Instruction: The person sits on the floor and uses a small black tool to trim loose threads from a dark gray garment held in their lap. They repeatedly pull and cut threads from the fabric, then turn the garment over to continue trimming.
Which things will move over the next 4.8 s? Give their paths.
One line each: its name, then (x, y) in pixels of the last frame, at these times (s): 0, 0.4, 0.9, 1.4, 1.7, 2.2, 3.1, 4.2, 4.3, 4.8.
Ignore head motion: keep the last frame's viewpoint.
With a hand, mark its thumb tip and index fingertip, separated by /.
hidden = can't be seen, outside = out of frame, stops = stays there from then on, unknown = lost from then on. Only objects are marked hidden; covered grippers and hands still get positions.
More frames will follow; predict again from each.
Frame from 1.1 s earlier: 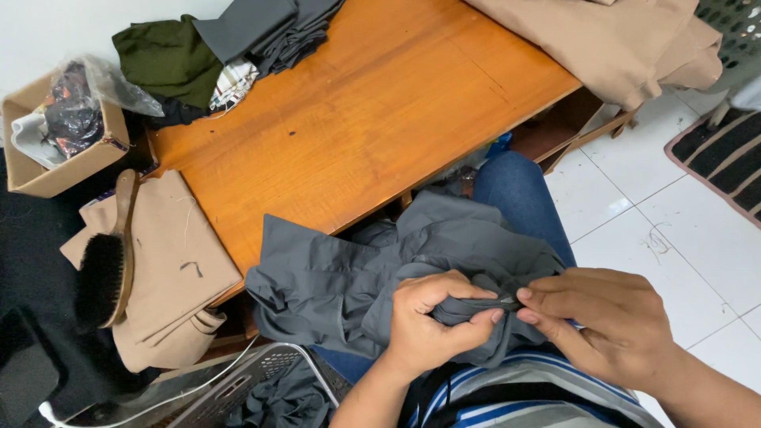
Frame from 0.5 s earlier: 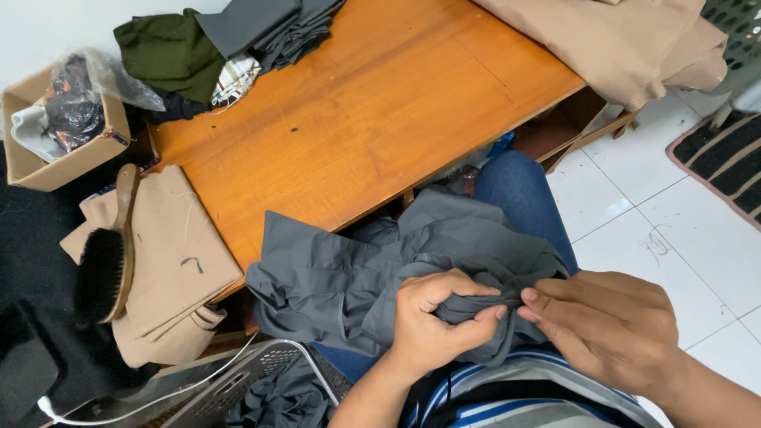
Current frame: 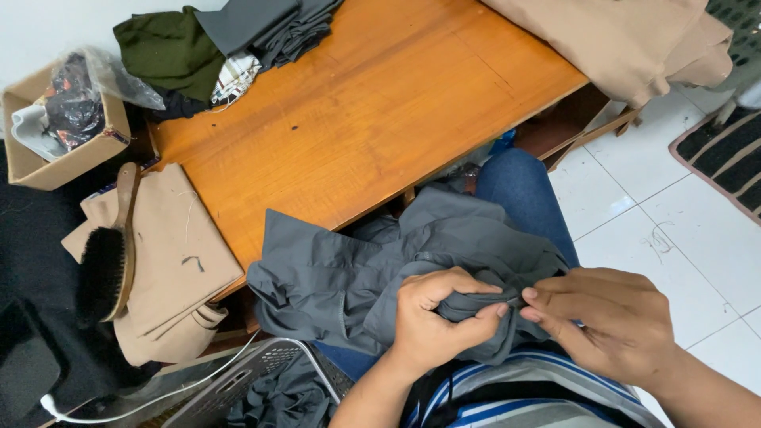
dark gray garment: (407, 276) (407, 275) (407, 275) (401, 282) (400, 278) (413, 282) (412, 291) (418, 308) (416, 308) (411, 300)
small black thread snips: (521, 301) (522, 301) (519, 300) (537, 285) (567, 253) (601, 245) (606, 310) (590, 401) (599, 406) (626, 328)
left hand: (506, 305)/(497, 294) (507, 305)/(497, 295) (504, 304)/(500, 296) (521, 330)/(495, 291) (503, 276)/(420, 213) (463, 266)/(444, 274) (476, 298)/(454, 290) (517, 321)/(534, 299) (524, 320)/(534, 314) (530, 346)/(517, 348)
right hand: (525, 317)/(533, 306) (527, 319)/(534, 306) (518, 316)/(524, 301) (510, 296)/(492, 277) (527, 262)/(532, 266) (567, 247)/(568, 239) (554, 296)/(545, 303) (579, 375)/(557, 329) (589, 371)/(563, 331) (576, 306)/(561, 300)

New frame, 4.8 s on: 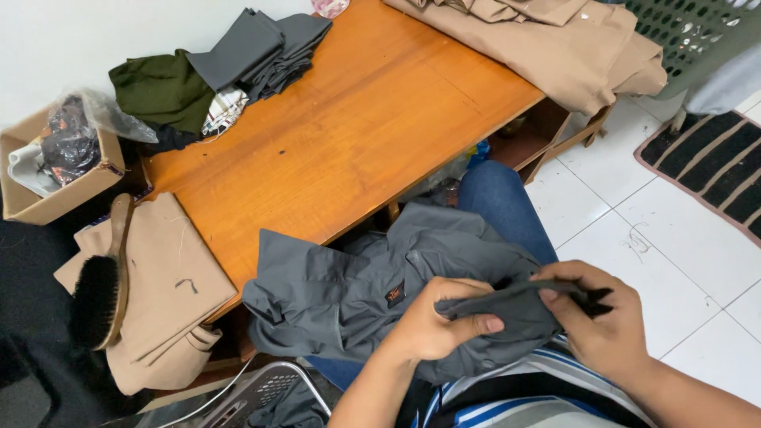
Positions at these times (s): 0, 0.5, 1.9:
small black thread snips: (592, 302) (563, 272) (593, 310)
left hand: (507, 323)/(497, 328) (512, 350)/(521, 304) (507, 326)/(510, 298)
right hand: (548, 287)/(535, 283) (520, 287)/(510, 254) (537, 305)/(529, 299)

